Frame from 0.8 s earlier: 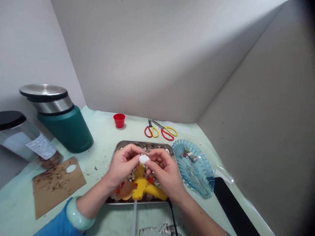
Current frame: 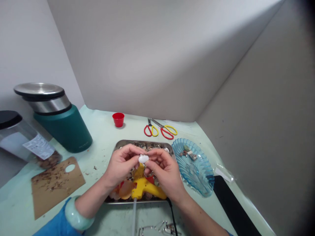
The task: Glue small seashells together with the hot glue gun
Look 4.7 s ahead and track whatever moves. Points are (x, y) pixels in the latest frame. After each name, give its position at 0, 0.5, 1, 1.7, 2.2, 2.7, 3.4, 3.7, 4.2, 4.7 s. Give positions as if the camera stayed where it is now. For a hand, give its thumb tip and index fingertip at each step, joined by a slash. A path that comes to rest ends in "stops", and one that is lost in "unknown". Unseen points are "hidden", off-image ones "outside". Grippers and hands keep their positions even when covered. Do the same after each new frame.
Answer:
small metal hair clip: (144, 155) (146, 155) hidden hidden hidden hidden hidden hidden (147, 162) (147, 161)
left hand: (142, 156)/(142, 156) (143, 155)/(143, 157) (145, 157)/(146, 153) (146, 159)/(146, 159) (146, 159)/(146, 160) (145, 159)/(145, 160) (145, 161)/(148, 157) (145, 160)/(147, 153) stops
right hand: (147, 162)/(148, 156) (148, 161)/(150, 154) (152, 161)/(148, 155) (155, 161)/(147, 154) (155, 160)/(148, 155) (154, 161)/(150, 156) (153, 161)/(151, 162) (153, 161)/(151, 162) stops

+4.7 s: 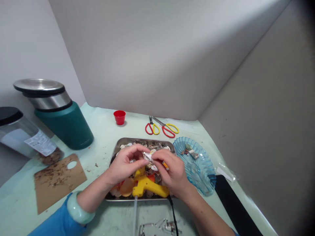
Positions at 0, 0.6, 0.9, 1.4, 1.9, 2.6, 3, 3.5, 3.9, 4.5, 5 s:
left hand: (147, 160)/(149, 153) (147, 157)/(149, 155) (146, 157)/(147, 159) (147, 159)/(148, 154) (149, 161)/(148, 159) (149, 161)/(148, 162) (149, 161)/(149, 160) (149, 160)/(149, 159) (148, 159)/(150, 158) (148, 158)/(154, 152) (149, 161)/(153, 154)

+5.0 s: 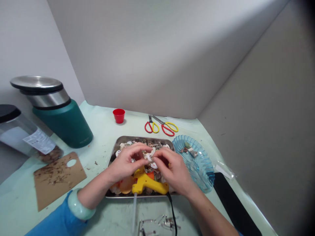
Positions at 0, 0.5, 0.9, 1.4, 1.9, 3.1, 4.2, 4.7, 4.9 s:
left hand: (148, 159)/(153, 152) (146, 156)/(151, 148) (146, 156)/(151, 148) (149, 161)/(152, 158) (149, 160)/(149, 157) (149, 159)/(149, 159) (149, 160)/(150, 157) (149, 159)/(149, 155) (148, 155)/(147, 152)
right hand: (157, 158)/(154, 161) (162, 154)/(159, 158) (161, 155)/(158, 159) (154, 158)/(156, 162) (156, 157)/(154, 157) (154, 160)/(152, 157) (153, 160)/(152, 159) (153, 159)/(154, 161) (154, 158)/(155, 161)

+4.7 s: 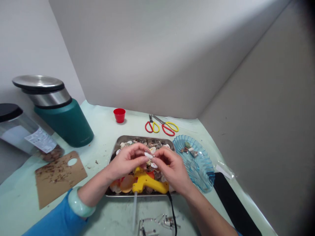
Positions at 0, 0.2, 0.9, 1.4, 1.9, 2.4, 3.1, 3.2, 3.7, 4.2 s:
small white seashell: (149, 155) (150, 155) (150, 160) (149, 166) (152, 159) (149, 160) (152, 159) (153, 160) (145, 164) (147, 161)
small metal hair clip: hidden hidden (146, 156) (146, 153) (147, 150) hidden hidden hidden hidden (143, 167)
left hand: (149, 159)/(149, 155) (148, 154)/(147, 152) (147, 152)/(149, 155) (150, 162)/(147, 165) (148, 153)/(145, 155) (148, 155)/(148, 157) (151, 162)/(151, 157) (152, 162)/(151, 158) (145, 167)/(145, 162) (141, 167)/(147, 165)
right hand: (153, 158)/(154, 161) (154, 157)/(155, 160) (154, 163)/(156, 166) (154, 165)/(152, 164) (156, 159)/(153, 155) (152, 161)/(153, 161) (155, 160)/(156, 160) (154, 161)/(156, 160) (147, 166)/(146, 160) (146, 165)/(146, 158)

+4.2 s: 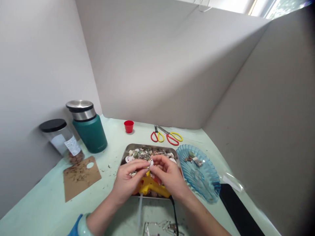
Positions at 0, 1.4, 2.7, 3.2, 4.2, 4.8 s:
yellow hot glue gun: (150, 184) (150, 184) (149, 172) (165, 157) (168, 164) (164, 173)
small metal hair clip: (148, 168) (145, 160) (136, 152) (137, 152) (141, 156) (143, 159)
left hand: (146, 168)/(151, 166) (141, 160)/(143, 160) (133, 153)/(133, 153) (135, 154)/(135, 155) (136, 157)/(136, 158) (139, 161)/(140, 161)
right hand: (150, 166)/(151, 161) (164, 166)/(162, 163) (155, 176)/(155, 177) (162, 161)/(155, 162) (166, 168)/(159, 169) (161, 180)/(154, 176)

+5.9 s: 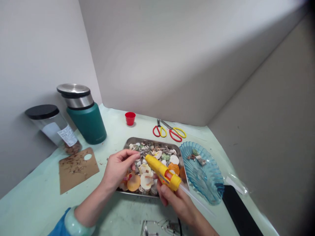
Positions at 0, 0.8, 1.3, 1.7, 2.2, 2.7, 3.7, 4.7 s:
yellow hot glue gun: (164, 174) (162, 175) (162, 175) (162, 176) (161, 176) (155, 178) (171, 172) (167, 173)
right hand: (161, 184)/(154, 177) (159, 188)/(153, 182) (159, 187)/(155, 184) (158, 187)/(156, 186) (158, 188)/(157, 186) (158, 189)/(156, 177) (168, 180)/(158, 173) (165, 184)/(159, 185)

